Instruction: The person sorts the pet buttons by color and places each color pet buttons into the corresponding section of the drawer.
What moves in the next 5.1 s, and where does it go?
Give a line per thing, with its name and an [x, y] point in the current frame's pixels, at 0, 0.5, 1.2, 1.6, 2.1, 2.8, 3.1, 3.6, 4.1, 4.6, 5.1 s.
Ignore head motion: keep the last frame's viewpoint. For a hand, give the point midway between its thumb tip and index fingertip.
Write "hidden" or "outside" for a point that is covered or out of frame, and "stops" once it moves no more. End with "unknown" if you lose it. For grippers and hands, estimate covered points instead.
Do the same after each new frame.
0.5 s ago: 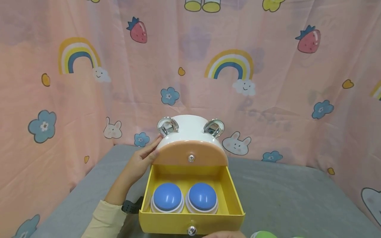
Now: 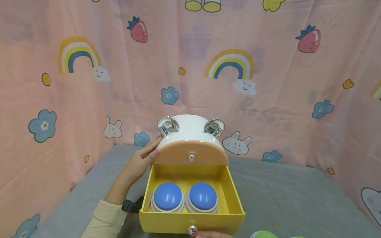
yellow drawer: [192, 220] [192, 221] [192, 217] [191, 210] [191, 200] [190, 190] [190, 187] [190, 180] [190, 175] stops
right hand: [201, 234] [200, 230] [193, 225] [193, 219] [193, 207] [193, 195] [193, 190] [193, 184] [192, 178] [193, 177] [195, 181]

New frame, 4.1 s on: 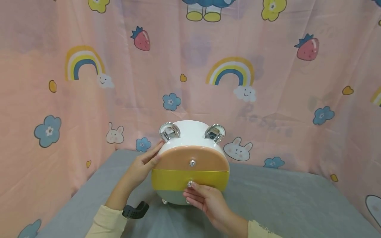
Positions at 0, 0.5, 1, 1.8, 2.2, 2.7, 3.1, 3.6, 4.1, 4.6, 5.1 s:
pale green drawer: [178, 197] [178, 197] [178, 197] [178, 197] [178, 197] [178, 197] [178, 197] [178, 197] [187, 191] stops
right hand: [193, 183] [194, 182] [196, 187] [198, 203] [196, 211] [195, 213] [191, 210] [191, 202] [193, 198] stops

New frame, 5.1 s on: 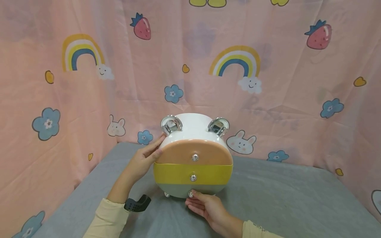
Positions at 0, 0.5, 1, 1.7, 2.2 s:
pale green drawer: [190, 190] [190, 190] [191, 190] [191, 190] [192, 198]
right hand: [195, 192] [195, 193] [195, 193] [195, 193] [195, 203]

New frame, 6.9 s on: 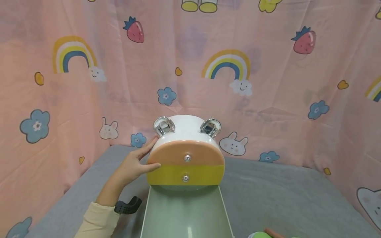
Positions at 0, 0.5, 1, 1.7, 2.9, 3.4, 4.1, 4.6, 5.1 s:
green pet button: hidden hidden [261, 228] [244, 220] [207, 213] [198, 217] [198, 221] [198, 223] [198, 224]

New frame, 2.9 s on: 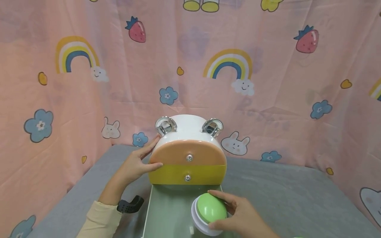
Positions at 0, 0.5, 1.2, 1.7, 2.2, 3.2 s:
green pet button: [209, 212] [199, 217] [200, 220] [200, 222] stops
right hand: [213, 205] [202, 211] [202, 218] [203, 220] stops

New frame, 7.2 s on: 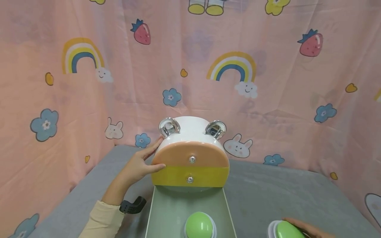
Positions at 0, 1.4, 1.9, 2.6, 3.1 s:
green pet button: [285, 231] [211, 208] [192, 209] [174, 210] [172, 212]
right hand: [292, 224] [217, 198] [198, 198] [180, 201] [178, 204]

